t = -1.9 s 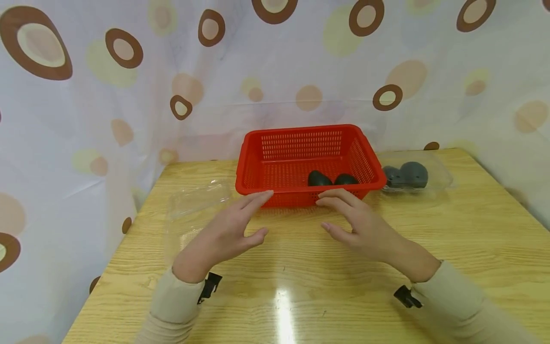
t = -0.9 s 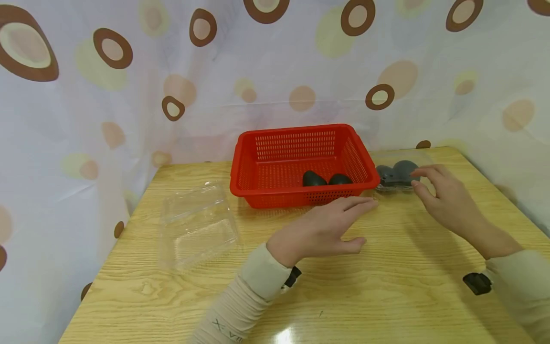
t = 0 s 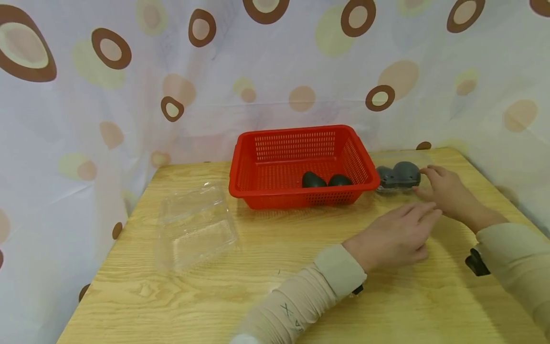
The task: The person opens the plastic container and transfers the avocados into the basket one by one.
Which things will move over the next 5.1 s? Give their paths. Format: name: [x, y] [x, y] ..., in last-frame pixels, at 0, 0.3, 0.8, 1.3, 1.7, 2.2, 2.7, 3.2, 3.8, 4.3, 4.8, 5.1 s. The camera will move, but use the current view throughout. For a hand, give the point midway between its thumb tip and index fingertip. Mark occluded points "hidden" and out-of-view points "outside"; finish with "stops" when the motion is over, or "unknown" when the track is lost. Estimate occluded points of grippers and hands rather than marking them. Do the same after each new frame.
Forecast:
clear plastic clamshell container: [405, 172] [404, 173] [407, 180] [413, 190] [415, 201] [412, 214] [403, 222] [387, 229] [366, 233] [347, 237] [336, 239] [332, 240]
dark green avocado: [407, 174] [407, 174] [408, 180] [417, 193] [422, 203] [419, 214] [413, 220] [398, 226] [376, 230] [358, 232] [347, 235] [343, 235]
dark green avocado: [385, 177] [385, 177] [386, 184] [390, 191] [396, 199] [392, 210] [385, 218] [370, 226] [349, 229] [331, 231] [320, 232] [314, 232]
left hand: [432, 226] [430, 218] [423, 211] [410, 207] [413, 215] [411, 226] [406, 233] [393, 241] [367, 245] [347, 247] [338, 245] [336, 243]
right hand: [418, 179] [422, 185] [427, 191] [437, 203] [439, 208] [436, 218] [430, 225] [416, 232] [393, 236] [372, 236] [356, 243] [353, 246]

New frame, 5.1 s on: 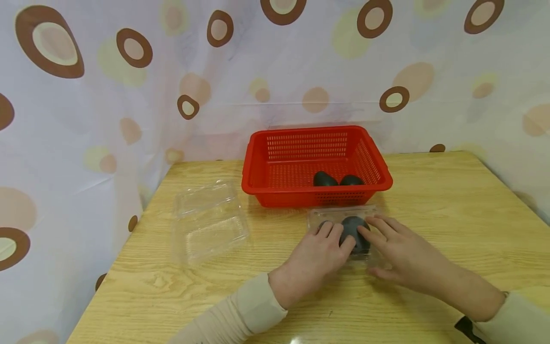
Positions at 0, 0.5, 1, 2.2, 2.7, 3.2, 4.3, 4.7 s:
dark green avocado: [326, 229] [329, 228] [330, 230] [339, 243] stops
left hand: [348, 241] [347, 239] [352, 240] [360, 245] [360, 250] [362, 246] [357, 238] [349, 230]
right hand: [365, 245] [365, 243] [365, 244] [369, 241] [366, 241] [366, 237] [372, 227] [377, 225]

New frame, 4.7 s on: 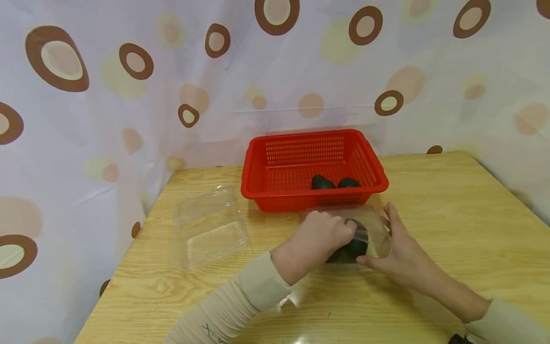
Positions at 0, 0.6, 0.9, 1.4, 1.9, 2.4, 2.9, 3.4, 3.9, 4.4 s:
clear plastic clamshell container: [342, 236] [340, 235] [340, 235] [338, 236] [329, 238] [315, 239] [305, 238] [298, 238] stops
dark green avocado: [353, 239] [353, 239] [353, 239] [353, 239] [337, 246] [324, 245] [311, 243] [302, 242] [306, 244] [306, 245]
dark green avocado: [331, 256] [331, 256] [331, 256] [331, 256] [309, 252] [298, 251] [288, 251] stops
left hand: [345, 231] [346, 203] [344, 201] [332, 207] [320, 242] [309, 247] [301, 246] [296, 244] unknown
right hand: [373, 226] [367, 233] [364, 233] [362, 235] [353, 239] [341, 242] [322, 244] [307, 240] stops

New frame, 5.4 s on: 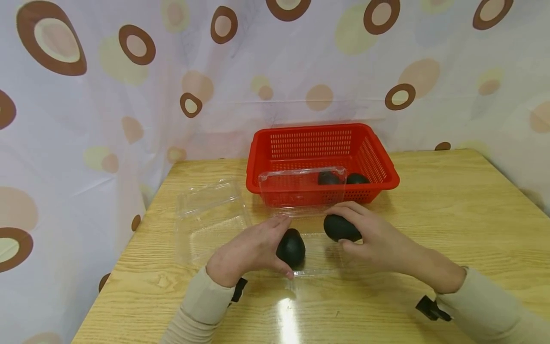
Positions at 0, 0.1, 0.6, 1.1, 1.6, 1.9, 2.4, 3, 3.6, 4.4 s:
dark green avocado: [342, 228] [344, 226] [356, 217] [367, 199] [368, 182] [367, 175] [360, 170] [353, 165] [340, 163] [332, 171]
right hand: [337, 225] [340, 223] [351, 214] [361, 196] [363, 179] [361, 173] [354, 166] [348, 163] [340, 162] [344, 167]

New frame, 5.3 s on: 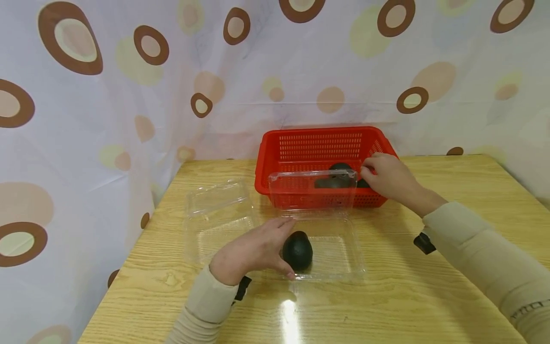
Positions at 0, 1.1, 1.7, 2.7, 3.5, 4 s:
right hand: [365, 172] [373, 202] [355, 224] [311, 249] [307, 244] [306, 248]

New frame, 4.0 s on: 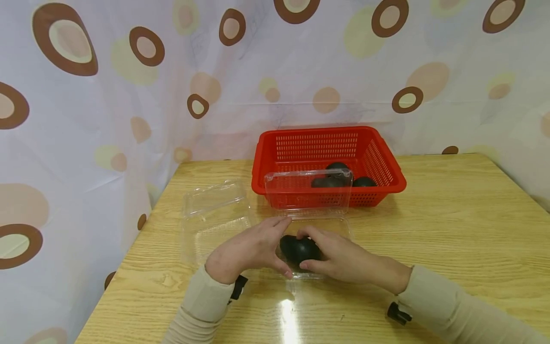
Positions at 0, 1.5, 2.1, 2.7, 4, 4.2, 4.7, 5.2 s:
dark green avocado: [300, 250] [306, 251] [320, 238] [339, 228] [372, 197] [373, 194] [377, 184] [372, 170]
right hand: [303, 248] [302, 246] [315, 235] [334, 227] [365, 197] [367, 194] [371, 182] [366, 169]

